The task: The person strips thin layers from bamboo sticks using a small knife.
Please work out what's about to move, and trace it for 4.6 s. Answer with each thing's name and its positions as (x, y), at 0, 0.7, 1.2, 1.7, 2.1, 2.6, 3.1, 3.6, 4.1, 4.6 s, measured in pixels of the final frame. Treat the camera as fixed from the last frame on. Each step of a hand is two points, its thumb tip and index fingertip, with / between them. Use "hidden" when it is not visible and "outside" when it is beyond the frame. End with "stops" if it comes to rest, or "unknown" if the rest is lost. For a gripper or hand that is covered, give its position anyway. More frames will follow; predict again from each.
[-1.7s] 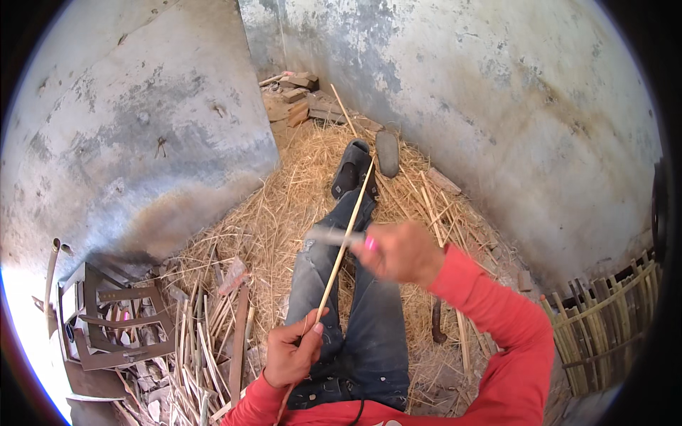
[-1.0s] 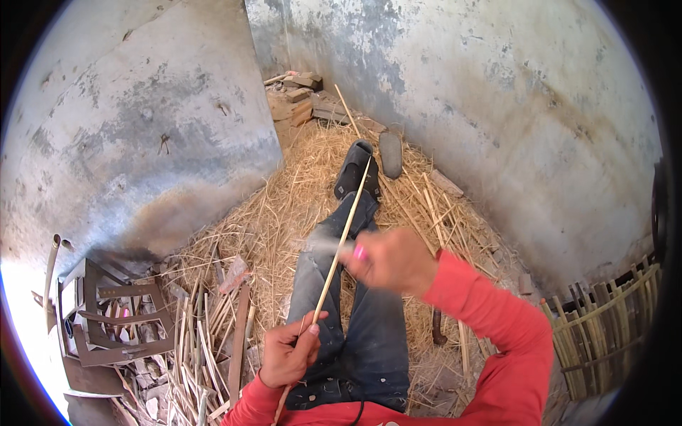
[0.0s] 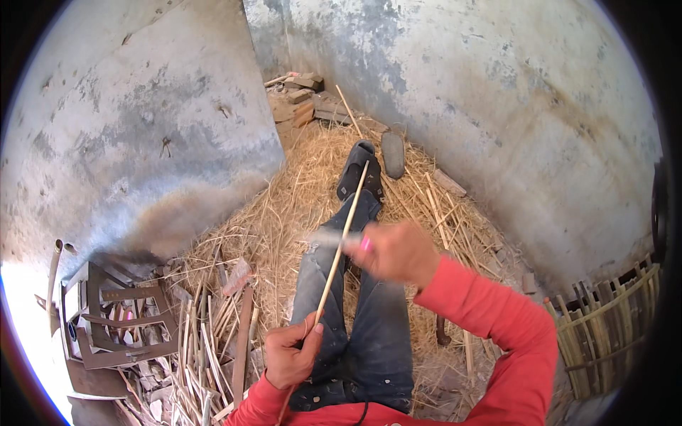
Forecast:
small knife with pink handle: (347, 240) (331, 271) (326, 289) (332, 270) (366, 187) (382, 166) (418, 145) (378, 186) stops
left hand: (320, 327)/(322, 313) (312, 324)/(325, 323) (311, 319)/(326, 322) (316, 318)/(331, 320) (314, 323)/(329, 322) (320, 328)/(330, 322) (326, 333)/(333, 322) (326, 329)/(333, 316) (327, 334)/(331, 316) (320, 332)/(328, 319)
right hand: (362, 218)/(389, 227) (345, 253)/(373, 249) (338, 276)/(362, 268) (346, 248)/(375, 246) (359, 205)/(388, 207) (387, 180)/(413, 199) (414, 157)/(417, 182) (357, 212)/(357, 226) (393, 183)/(393, 205) (383, 195)/(393, 215)

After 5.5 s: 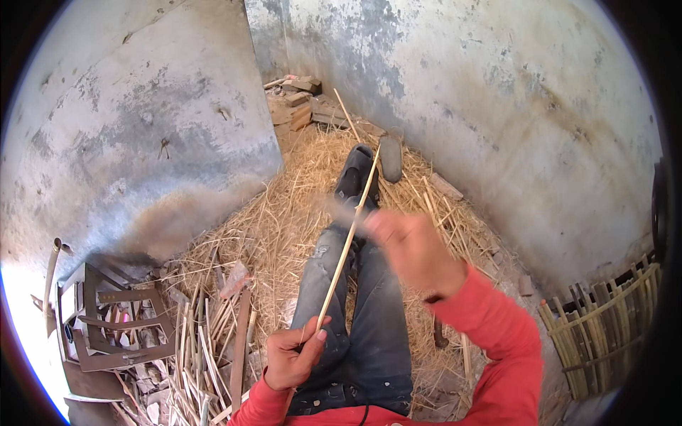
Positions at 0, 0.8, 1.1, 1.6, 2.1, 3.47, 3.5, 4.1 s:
small knife with pink handle: (360, 217) (377, 223) (382, 202) (359, 240) (401, 194) (382, 217) (374, 220) (365, 265)
thin bamboo stick: (336, 278) (345, 287) (341, 286) (342, 286) (348, 283) (354, 256) (353, 255) (333, 235)
left hand: (325, 333)/(332, 321) (327, 337)/(333, 326) (324, 335)/(328, 323) (327, 336)/(330, 323) (335, 323)/(340, 313) (340, 300)/(345, 284) (340, 300)/(344, 284) (316, 283)/(326, 274)
right hand: (371, 234)/(377, 245) (386, 231)/(392, 247) (391, 218)/(396, 237) (387, 227)/(394, 244) (391, 223)/(395, 240) (365, 246)/(366, 239) (360, 251)/(360, 243) (352, 291)/(350, 293)

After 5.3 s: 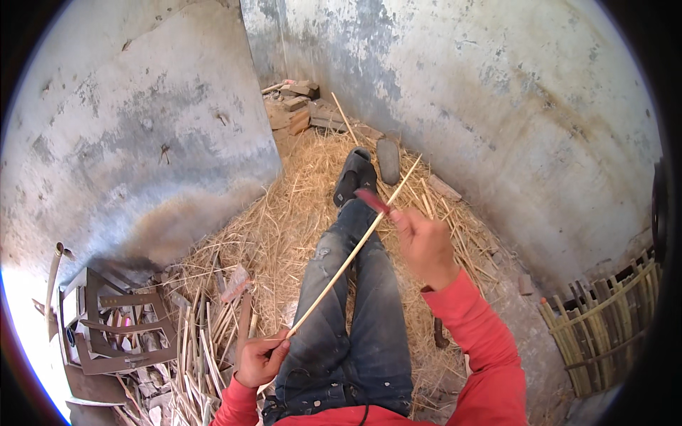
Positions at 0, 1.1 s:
small knife with pink handle: (384, 208) (372, 240)
right hand: (402, 209)/(407, 219) (396, 235)/(392, 242)

